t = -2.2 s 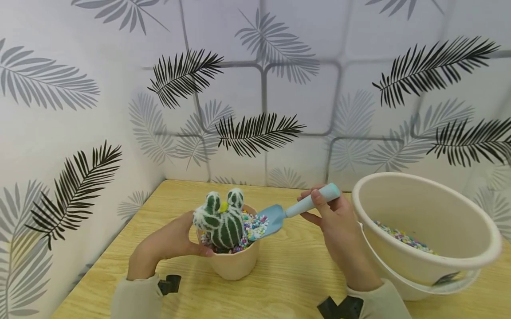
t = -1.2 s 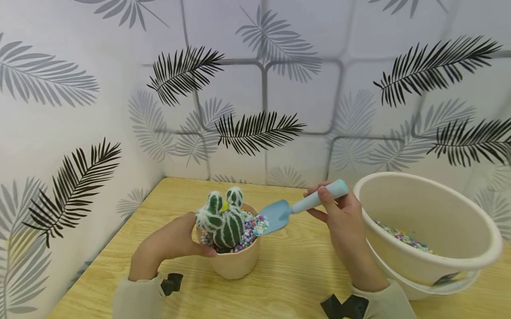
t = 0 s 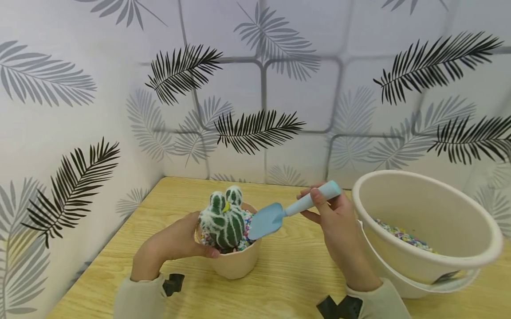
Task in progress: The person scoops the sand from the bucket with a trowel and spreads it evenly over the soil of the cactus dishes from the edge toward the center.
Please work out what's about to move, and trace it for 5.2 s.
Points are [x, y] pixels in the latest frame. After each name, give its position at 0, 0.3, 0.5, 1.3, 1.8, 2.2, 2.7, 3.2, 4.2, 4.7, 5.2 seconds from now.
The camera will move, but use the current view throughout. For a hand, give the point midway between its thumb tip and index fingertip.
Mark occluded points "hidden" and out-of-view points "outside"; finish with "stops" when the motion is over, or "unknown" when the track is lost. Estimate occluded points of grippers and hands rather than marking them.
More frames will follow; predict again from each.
light blue trowel: [291, 210] [291, 211] [291, 212] [305, 198] [327, 186] [349, 185] [383, 188] [406, 190] [434, 196] [447, 199] [452, 213]
cactus in a peach pot: [228, 240] [230, 241] [230, 241] [239, 249] stops
left hand: [226, 230] [223, 225] [216, 220] [209, 194] [215, 179] [229, 170] [249, 169] [263, 172] [309, 187] [325, 185] [341, 192]
right hand: [309, 187] [308, 187] [312, 185] [330, 173] [352, 162] [376, 158] [413, 163] [444, 168] unknown

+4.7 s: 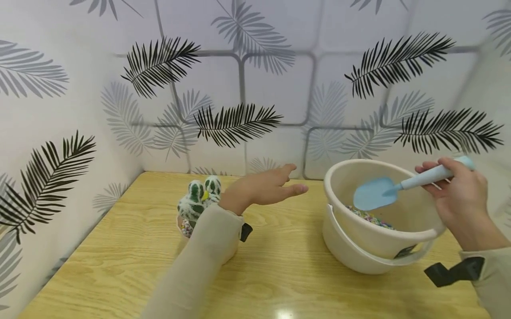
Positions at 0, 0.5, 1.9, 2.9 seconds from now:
light blue trowel: [406, 184] [410, 197] [395, 202] [392, 199]
left hand: [299, 174] [314, 182] [337, 184] [336, 182]
right hand: [428, 156] [419, 160] [384, 174] [390, 170]

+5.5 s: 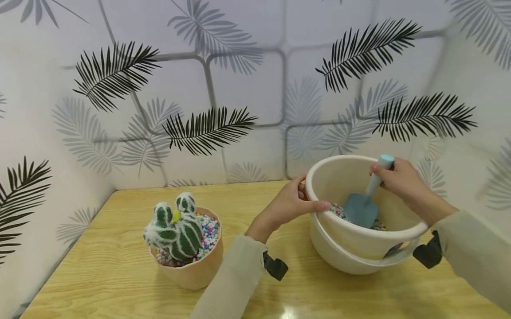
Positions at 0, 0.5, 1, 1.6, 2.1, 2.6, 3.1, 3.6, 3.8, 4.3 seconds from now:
light blue trowel: [369, 194] [366, 190] [362, 195] [363, 202] [365, 205] [363, 204] [364, 198] [365, 194] stops
right hand: [363, 166] [362, 165] [354, 169] [352, 175] [352, 174] [356, 167] [362, 161] [367, 158] [368, 157] [372, 156]

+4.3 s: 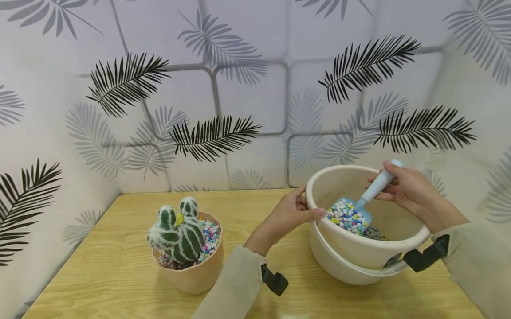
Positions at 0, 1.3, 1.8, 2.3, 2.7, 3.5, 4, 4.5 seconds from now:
light blue trowel: [364, 199] [365, 188] [368, 187] [370, 184] [361, 181] [345, 187] [328, 189] [315, 190]
left hand: [317, 196] [308, 196] [307, 197] [301, 191] [291, 186] [272, 186] [255, 186] [243, 182]
right hand: [372, 165] [383, 158] [392, 160] [398, 159] [390, 158] [378, 163] [360, 168] [347, 167]

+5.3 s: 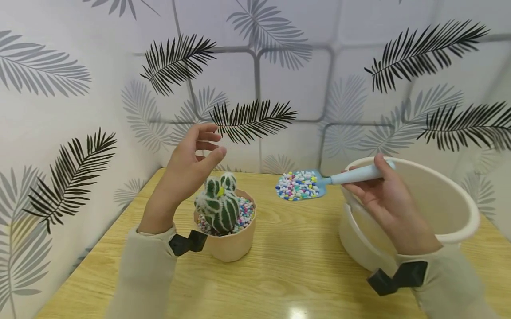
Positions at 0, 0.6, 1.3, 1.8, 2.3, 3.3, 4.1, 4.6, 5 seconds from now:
light blue trowel: [331, 180] [310, 181] [293, 193] [285, 200] [282, 206] [284, 201] [283, 199] stops
left hand: [226, 141] [203, 151] [198, 174] [201, 186] [207, 199] [215, 207] stops
right hand: [364, 158] [347, 159] [326, 167] [317, 173] [311, 181] [307, 180] [305, 176] [302, 176] [301, 175]

